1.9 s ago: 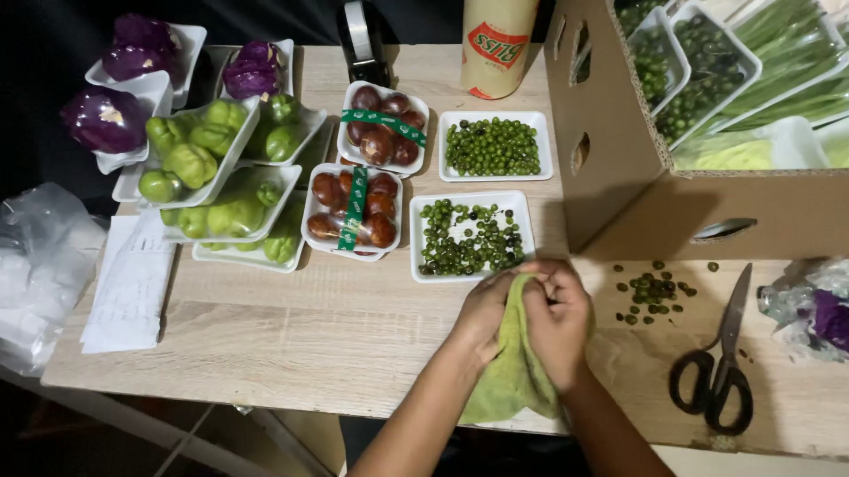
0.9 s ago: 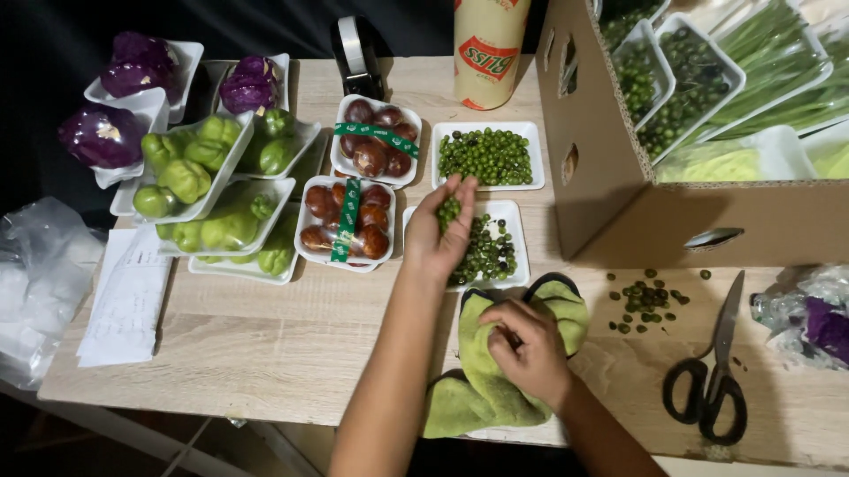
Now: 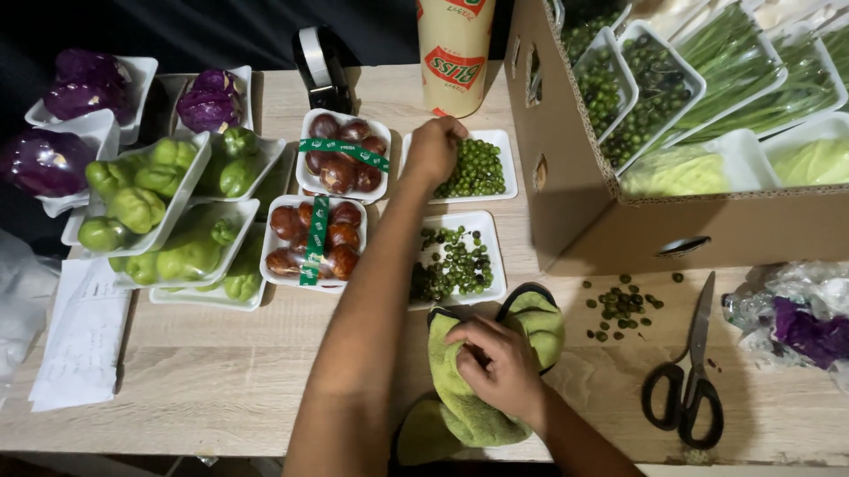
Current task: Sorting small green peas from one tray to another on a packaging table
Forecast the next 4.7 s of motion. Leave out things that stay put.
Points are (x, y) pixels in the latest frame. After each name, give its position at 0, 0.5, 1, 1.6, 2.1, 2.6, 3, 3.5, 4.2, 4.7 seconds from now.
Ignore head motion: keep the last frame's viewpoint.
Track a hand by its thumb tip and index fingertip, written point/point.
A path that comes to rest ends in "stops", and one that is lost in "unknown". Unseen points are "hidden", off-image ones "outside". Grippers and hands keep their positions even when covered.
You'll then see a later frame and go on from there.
left hand: (449, 138)/(466, 137) (409, 132)/(422, 122) (518, 354)/(500, 275) (473, 391)/(474, 372) (410, 331)/(396, 301) (402, 225)/(414, 206) (385, 209)/(406, 186) (362, 208)/(390, 179) stops
right hand: (464, 349)/(449, 344) (462, 349)/(449, 345) (495, 327)/(492, 308) (491, 338)/(482, 340) (498, 334)/(487, 335) (461, 264)/(446, 253) (449, 250)/(441, 252) (450, 252)/(430, 249) (447, 242)/(436, 239) (449, 253)/(442, 245)

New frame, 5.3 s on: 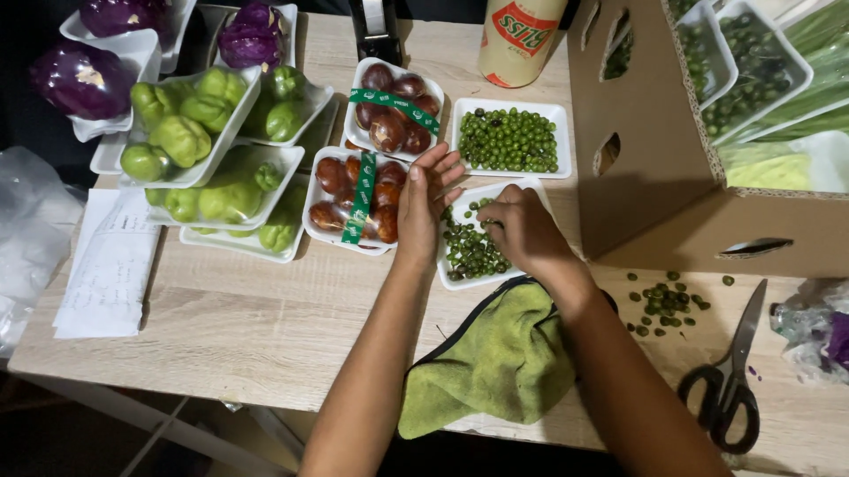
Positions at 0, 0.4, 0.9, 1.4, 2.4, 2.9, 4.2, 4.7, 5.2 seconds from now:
handful of green peas: hidden hidden hidden (442, 175) (425, 176) (424, 175) hidden hidden hidden
left hand: (412, 168)/(442, 147) (407, 164)/(447, 147) (416, 166)/(485, 164) (413, 166)/(449, 146) (412, 168)/(437, 155) (412, 167)/(437, 156) (472, 198)/(480, 188) (477, 200)/(476, 188) (458, 193)/(463, 183)
right hand: (492, 231)/(484, 225) (495, 210)/(496, 198) (487, 200)/(483, 194) (522, 187)/(509, 178) (494, 216)/(489, 211) (487, 223)/(485, 218) (491, 200)/(491, 186) (488, 201)/(486, 195) (496, 225)/(490, 217)

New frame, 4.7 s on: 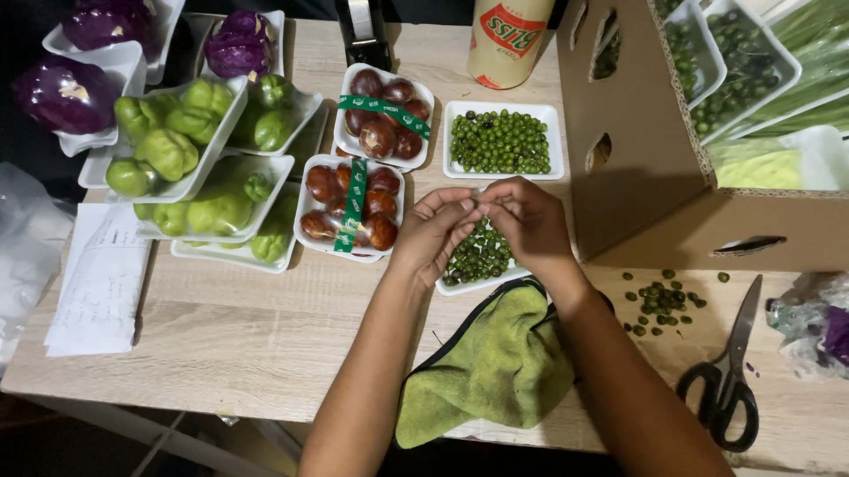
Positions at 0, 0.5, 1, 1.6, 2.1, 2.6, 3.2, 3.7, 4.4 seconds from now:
handful of green peas: hidden hidden (443, 210) (440, 208) (441, 209) (456, 218) (438, 207) (442, 210) (460, 220)
left hand: (470, 205)/(470, 192) (452, 197)/(456, 187) (426, 182)/(454, 171) (414, 178)/(448, 170) (417, 177)/(451, 172) (439, 188)/(473, 188) (426, 180)/(455, 174) (430, 181)/(461, 177) (454, 193)/(482, 195)
right hand: (481, 205)/(479, 199) (491, 228)/(484, 221) (491, 222)/(487, 216) (490, 220)/(484, 211) (496, 205)/(482, 198) (484, 207)/(483, 200) (498, 237)/(488, 236) (501, 224)/(499, 208) (492, 209)/(485, 199)

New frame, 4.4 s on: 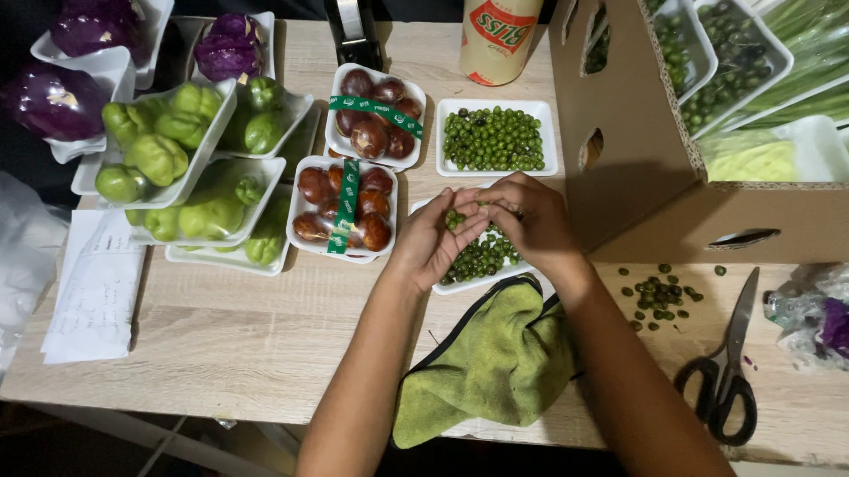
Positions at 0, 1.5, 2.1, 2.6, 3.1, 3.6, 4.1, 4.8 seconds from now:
handful of green peas: (454, 219) (435, 206) stops
left hand: (447, 191)/(476, 193) (414, 175)/(451, 171) (412, 178)/(451, 172) (413, 177)/(452, 172) (413, 178)/(451, 173) (412, 177)/(448, 171) (423, 182)/(457, 179) (416, 181)/(452, 176)
right hand: (485, 207)/(478, 197) (483, 238)/(478, 235) (480, 232)/(476, 232) (483, 229)/(487, 216) (485, 213)/(485, 201) (483, 245)/(483, 236) (487, 202)/(483, 192) (478, 240)/(470, 234)

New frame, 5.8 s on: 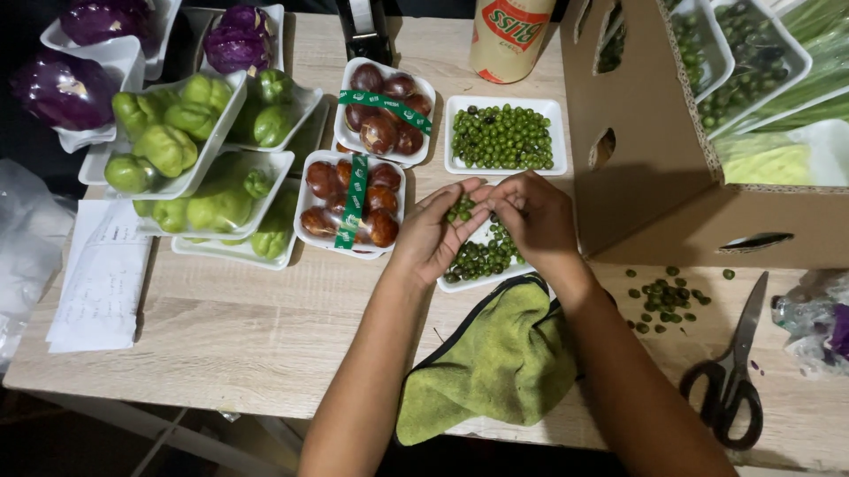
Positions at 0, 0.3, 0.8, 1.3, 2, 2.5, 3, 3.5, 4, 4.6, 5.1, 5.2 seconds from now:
handful of green peas: (459, 209) (452, 201) (418, 180) (421, 181) (425, 185) (432, 186) (462, 211) (461, 209) (462, 208) (423, 188) stops
left hand: (453, 187)/(475, 182) (427, 173)/(466, 167) (369, 163)/(418, 142) (371, 164)/(420, 144) (378, 165)/(426, 146) (388, 165)/(436, 149) (446, 183)/(477, 182) (450, 185)/(477, 181) (446, 183)/(475, 178) (390, 165)/(435, 151) stops
right hand: (492, 202)/(492, 199) (501, 193)/(501, 190) (457, 257)/(452, 256) (463, 254)/(460, 252) (460, 265)/(460, 253) (478, 223)/(474, 208) (486, 207)/(488, 195) (480, 210)/(482, 196) (474, 215)/(476, 200) (486, 239)/(479, 229) (472, 248)/(463, 240) (480, 243)/(474, 235)

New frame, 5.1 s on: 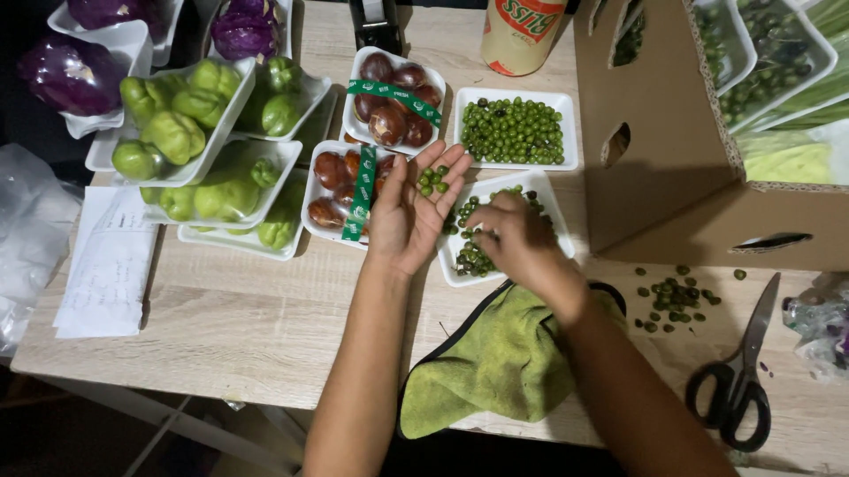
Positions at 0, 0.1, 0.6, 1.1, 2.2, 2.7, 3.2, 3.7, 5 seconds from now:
handful of green peas: (432, 180) (432, 180) (425, 174) (420, 171) (420, 172) (421, 170) (452, 187) (476, 201) (449, 195)
left hand: (398, 157)/(443, 142) (398, 156)/(444, 142) (362, 156)/(430, 135) (345, 159)/(422, 131) (344, 161)/(424, 130) (345, 160)/(425, 131) (390, 161)/(459, 149) (432, 170)/(487, 172) (411, 165)/(458, 155)
right hand: (480, 242)/(470, 234) (487, 238)/(482, 230) (485, 239)/(453, 223) (485, 235)/(456, 214) (466, 237)/(464, 222) (466, 238)/(465, 230) (494, 186)/(485, 177) (501, 186)/(496, 179) (534, 190)/(529, 178)

